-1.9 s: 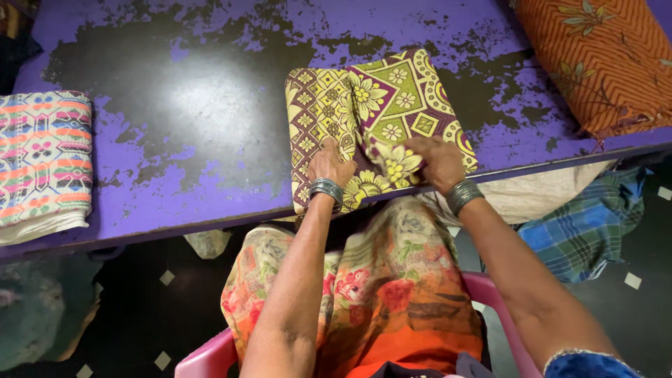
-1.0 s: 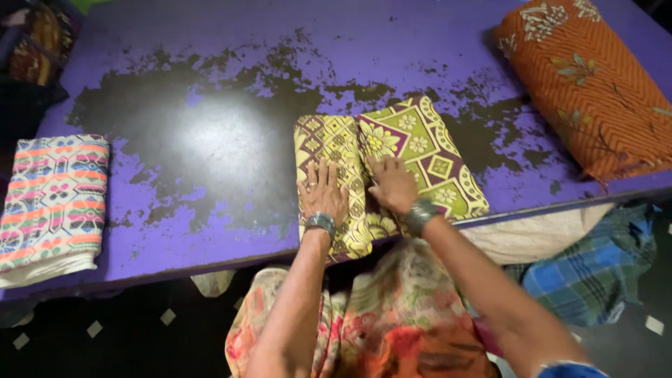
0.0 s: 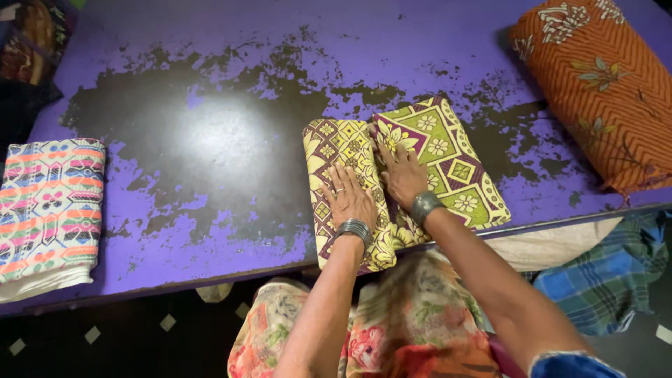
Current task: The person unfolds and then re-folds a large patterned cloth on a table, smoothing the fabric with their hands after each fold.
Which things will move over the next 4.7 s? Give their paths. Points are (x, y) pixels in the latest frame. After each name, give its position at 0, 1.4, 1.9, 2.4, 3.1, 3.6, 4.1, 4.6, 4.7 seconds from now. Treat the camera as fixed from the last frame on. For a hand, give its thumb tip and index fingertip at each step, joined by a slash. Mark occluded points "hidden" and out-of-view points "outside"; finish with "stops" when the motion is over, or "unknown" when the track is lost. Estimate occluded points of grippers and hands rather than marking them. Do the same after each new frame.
left hand: (369, 189)/(347, 167) (386, 199)/(367, 162) (380, 164)/(367, 143) (384, 189)/(380, 164) (388, 188)/(382, 163) (388, 188)/(380, 162) (388, 190)/(380, 165) stops
right hand: (386, 175)/(383, 147) (398, 174)/(400, 153) (398, 173)/(400, 151) (397, 173)/(398, 151) (395, 148)/(396, 130) (421, 127)/(427, 108) (431, 125)/(437, 109) (414, 157)/(413, 138) (438, 154)/(440, 134)

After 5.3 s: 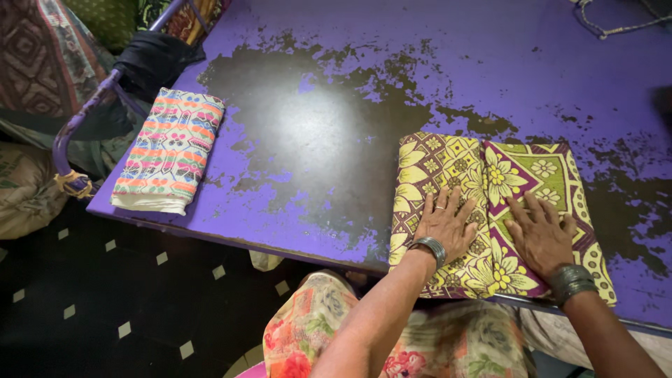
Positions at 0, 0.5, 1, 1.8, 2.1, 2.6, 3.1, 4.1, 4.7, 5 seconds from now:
right hand: (509, 224)/(511, 198) (505, 220)/(508, 195) (505, 220)/(509, 196) (505, 221)/(508, 197) (505, 220)/(509, 197) (505, 220)/(508, 196) (507, 220)/(510, 196) (540, 171)/(551, 155) (504, 202)/(508, 179) (500, 216)/(503, 191)

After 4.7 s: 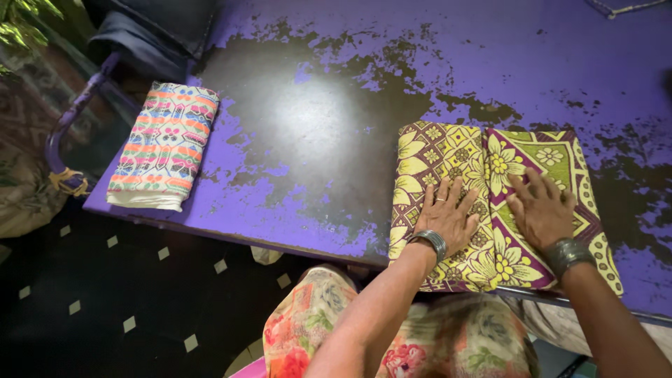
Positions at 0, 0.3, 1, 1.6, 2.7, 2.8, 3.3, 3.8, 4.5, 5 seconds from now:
yellow, green and maroon floral patterned cloth: (496, 207) (496, 207) (496, 207) (496, 207) (496, 207) (496, 207) (496, 207) (496, 207) (488, 226) (488, 223)
left hand: (475, 217)/(474, 187) (476, 217)/(473, 187) (476, 216)/(474, 187) (477, 216)/(475, 187) (470, 215)/(470, 185) (469, 216)/(469, 187) (460, 242)/(456, 208) (452, 256)/(443, 221) (408, 293)/(414, 248) (395, 262)/(403, 237)
right hand: (510, 200)/(513, 176) (506, 215)/(509, 188) (502, 171)/(504, 151) (533, 208)/(539, 183) (522, 213)/(531, 187) (534, 220)/(547, 194) (514, 253)/(522, 225) (511, 266)/(520, 239) (488, 276)/(501, 244) (424, 286)/(413, 251)

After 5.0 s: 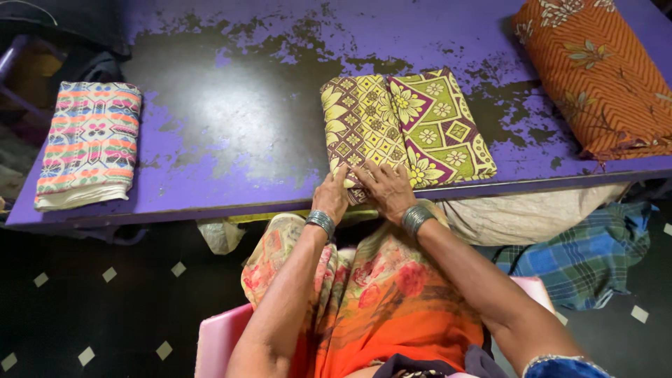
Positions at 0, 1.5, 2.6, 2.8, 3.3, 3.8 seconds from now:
left hand: (342, 187)/(344, 165) (336, 178)/(318, 157) (404, 149)/(397, 129) (405, 147)/(400, 125) (431, 142)/(408, 112) (431, 131)/(429, 98)
right hand: (368, 197)/(354, 166) (408, 159)/(418, 138) (483, 162)/(488, 149) (472, 155)/(485, 145) (465, 153)/(480, 138) (471, 155)/(483, 141)

